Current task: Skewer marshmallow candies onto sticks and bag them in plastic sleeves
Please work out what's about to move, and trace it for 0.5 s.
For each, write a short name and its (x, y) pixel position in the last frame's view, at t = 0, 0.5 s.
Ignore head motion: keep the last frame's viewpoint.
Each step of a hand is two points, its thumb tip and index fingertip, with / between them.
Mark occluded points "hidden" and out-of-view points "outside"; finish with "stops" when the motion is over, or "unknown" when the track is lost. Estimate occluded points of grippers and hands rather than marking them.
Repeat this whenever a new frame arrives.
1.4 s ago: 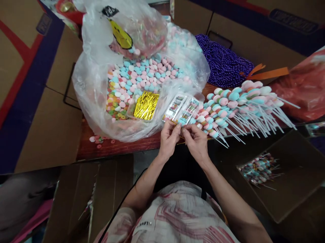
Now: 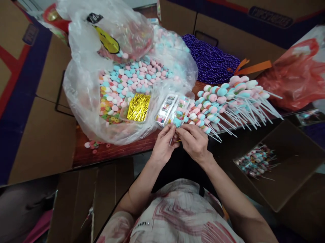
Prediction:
marshmallow skewer in clear plastic sleeve: (180, 115) (188, 151)
left hand: (178, 126)/(175, 129) (188, 125)/(199, 135)
right hand: (179, 132)/(174, 132) (208, 135)/(204, 141)

